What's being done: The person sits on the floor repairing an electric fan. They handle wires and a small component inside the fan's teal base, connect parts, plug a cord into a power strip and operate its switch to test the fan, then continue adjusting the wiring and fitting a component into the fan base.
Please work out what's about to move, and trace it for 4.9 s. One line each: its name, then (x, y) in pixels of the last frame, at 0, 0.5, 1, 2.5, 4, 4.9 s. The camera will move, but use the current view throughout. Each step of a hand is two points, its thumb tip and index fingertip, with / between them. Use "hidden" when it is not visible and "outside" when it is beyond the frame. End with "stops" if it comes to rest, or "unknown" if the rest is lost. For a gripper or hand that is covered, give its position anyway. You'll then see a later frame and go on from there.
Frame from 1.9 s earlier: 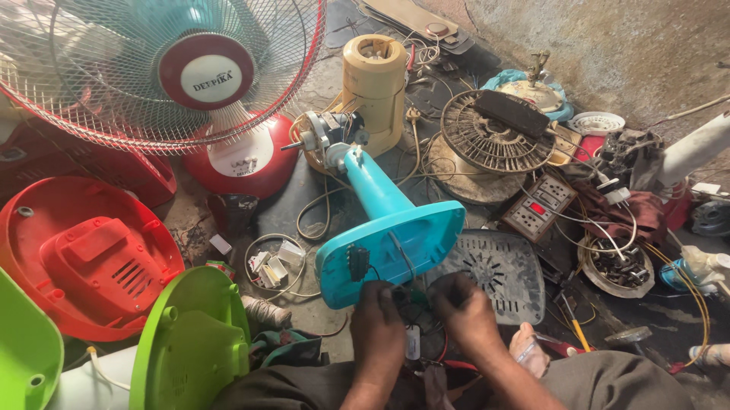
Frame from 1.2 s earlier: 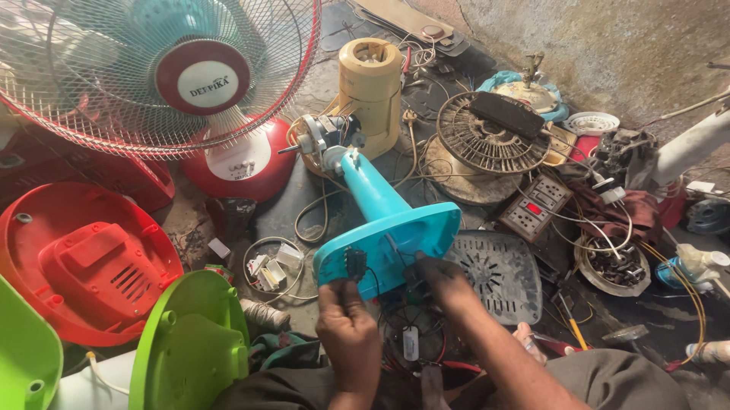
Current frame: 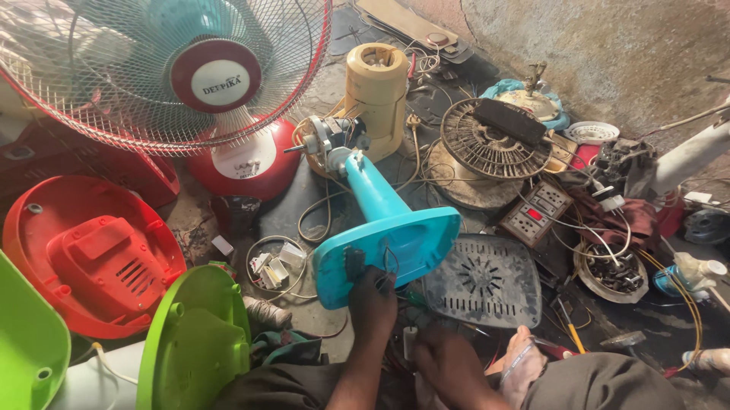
bunch of thin fan wires: (397, 285) (412, 290) (417, 303) stops
left hand: (398, 277)/(392, 280) (415, 288)/(409, 284) (404, 328)/(405, 311) (424, 314)/(430, 307) stops
right hand: (420, 346)/(419, 340) (432, 321)/(435, 301) (458, 298)/(460, 301) (452, 309)/(449, 303) (437, 306)/(437, 312) (446, 323)/(448, 314)

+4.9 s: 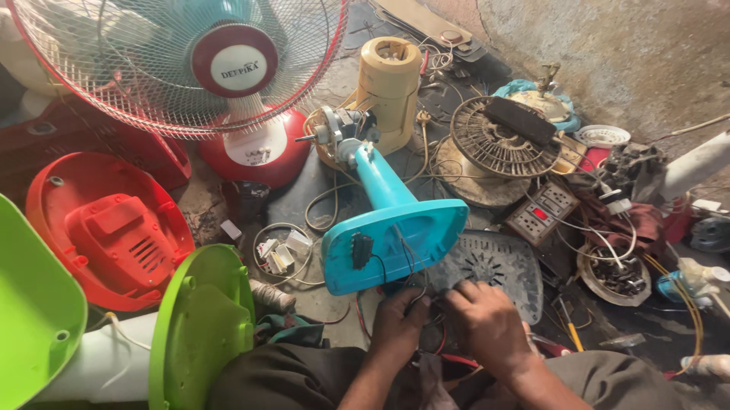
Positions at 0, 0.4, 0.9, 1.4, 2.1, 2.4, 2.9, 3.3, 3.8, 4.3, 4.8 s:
bunch of thin fan wires: (420, 288) (418, 293) (420, 287) (407, 277) (420, 273) stops
left hand: (427, 301)/(431, 300) (382, 306)/(393, 300) (413, 293)/(408, 288) (408, 294)/(408, 292) (392, 288)/(395, 274) (409, 285)/(409, 274) (413, 289)/(418, 279) (406, 290)/(417, 276) (411, 289)/(417, 278) stops
right hand: (449, 310)/(450, 302) (448, 287)/(456, 299) (441, 293)/(449, 296) (411, 284)/(412, 268) (443, 280)/(445, 276) (438, 296)/(439, 288) (435, 291)/(436, 284) (445, 284)/(439, 271) (439, 284)/(440, 278) (446, 291)/(445, 284) (437, 294)/(445, 282)

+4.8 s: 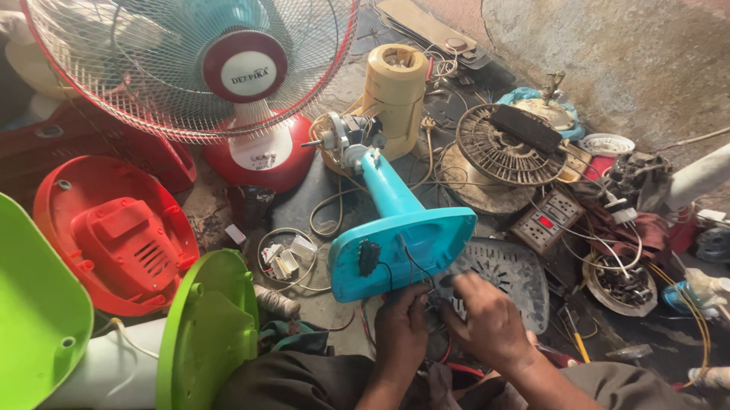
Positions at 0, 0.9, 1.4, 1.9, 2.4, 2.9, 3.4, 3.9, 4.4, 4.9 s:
bunch of thin fan wires: (431, 281) (431, 285) (425, 255) (429, 250) (432, 250) (417, 273) (416, 279) (413, 275) (411, 292) (411, 292)
small grey plastic nut: hidden hidden (442, 246) (427, 255) (413, 233) stops
left hand: (422, 298)/(428, 288) (426, 299)/(429, 291) (412, 299)/(400, 273) (444, 281)/(414, 257) (434, 257)/(402, 228) (388, 323)/(386, 301) (408, 284)/(405, 278) (396, 281)/(396, 277) (410, 320)/(400, 315) outside
right hand: (446, 303)/(454, 291) (443, 292)/(447, 295) (466, 232)/(456, 241) (468, 229)/(463, 241) (466, 253)/(463, 263) (461, 258)/(458, 262) (438, 297)/(436, 286) (437, 270)/(428, 276) (458, 353)/(456, 343) outside

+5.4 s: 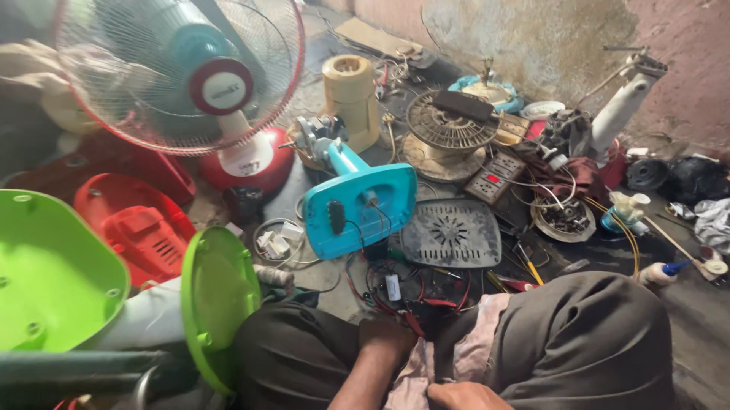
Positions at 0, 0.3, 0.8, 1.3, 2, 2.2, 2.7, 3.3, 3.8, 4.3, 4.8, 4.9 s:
grey perforated cover plate: (449, 232) (449, 232) (449, 229) (472, 211) (447, 210) stops
yellow twin-wire cord: (628, 237) (628, 237) (628, 237) (628, 237) (628, 237) (628, 237) (628, 237) (628, 237) (596, 254) (532, 280) (527, 291) (514, 295)
left hand: (408, 329)/(402, 326) (406, 317)/(405, 319) (462, 323)/(456, 320) (452, 312)/(448, 308) (446, 337)/(450, 333) (445, 332)/(448, 328) (441, 326)/(446, 323) (443, 321)/(448, 317) (444, 317)/(450, 313) (395, 238)/(407, 227) (417, 280)/(421, 266) (427, 277)/(435, 275)
right hand: (441, 403)/(438, 398) (460, 311)/(457, 303) (482, 224)/(491, 231) (510, 180)/(509, 183) (482, 215)/(484, 205) (540, 202)/(545, 196) (496, 257)/(498, 231) (490, 240)/(494, 233) (593, 214)/(593, 215) (443, 286)/(433, 275) (429, 281)/(427, 285) (423, 293)/(418, 289)

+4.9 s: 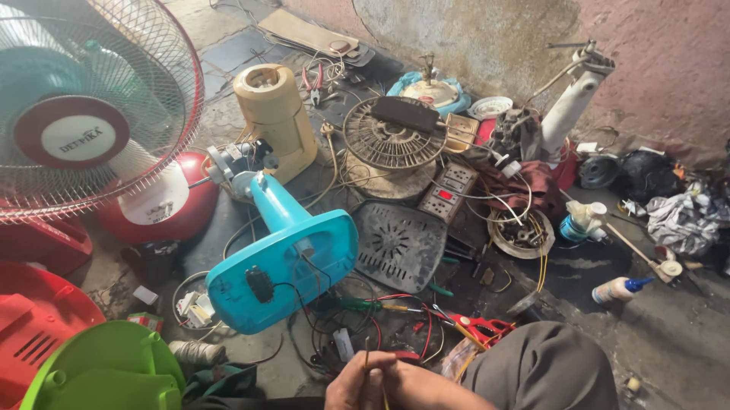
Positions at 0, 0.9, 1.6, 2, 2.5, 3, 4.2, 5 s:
yellow twin-wire cord: (479, 341) (455, 339) (449, 337) (449, 336) (447, 350) (453, 339) (464, 247) (477, 322)
white cord with bare ends: (500, 200) (500, 200) (500, 200) (500, 200) (500, 200) (500, 200) (489, 169) (496, 204)
left hand: (374, 364)/(384, 355) (334, 359)/(348, 349) (345, 354)/(360, 353) (344, 357)/(354, 349) (290, 356)/(295, 345) (294, 343)/(301, 333) (301, 336)/(308, 331) (286, 353)/(294, 340)
right hand: (370, 386)/(364, 376) (364, 324)/(360, 348) (364, 321)/(366, 313) (335, 349)/(329, 334) (481, 248)/(472, 222) (484, 239)/(483, 230) (511, 224)/(505, 213) (496, 219)/(499, 208)

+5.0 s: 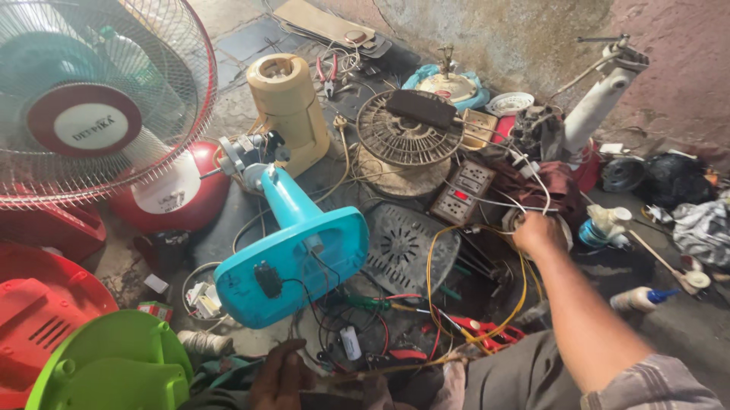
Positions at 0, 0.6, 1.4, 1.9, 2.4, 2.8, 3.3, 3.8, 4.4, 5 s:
yellow twin-wire cord: (490, 330) (476, 332) (446, 286) (443, 287) (432, 291) (431, 295) (429, 303) (444, 298) (440, 302) (439, 303)
left hand: (292, 352)/(301, 338) (307, 338)/(312, 326) (306, 345)/(301, 343) (309, 349)/(304, 344) (305, 352)/(301, 350) (298, 353)/(297, 351) (319, 356)/(323, 352) (293, 355)/(297, 346) (299, 348)/(300, 339) (304, 344)/(303, 335)
right hand: (513, 222)/(516, 211) (480, 219)/(478, 207) (455, 191)/(463, 184) (453, 191)/(461, 189) (442, 194)/(448, 192) (448, 197)/(467, 171) (342, 372)/(329, 362) (389, 307)/(384, 306) (378, 321)/(378, 313) (379, 322)/(377, 316)

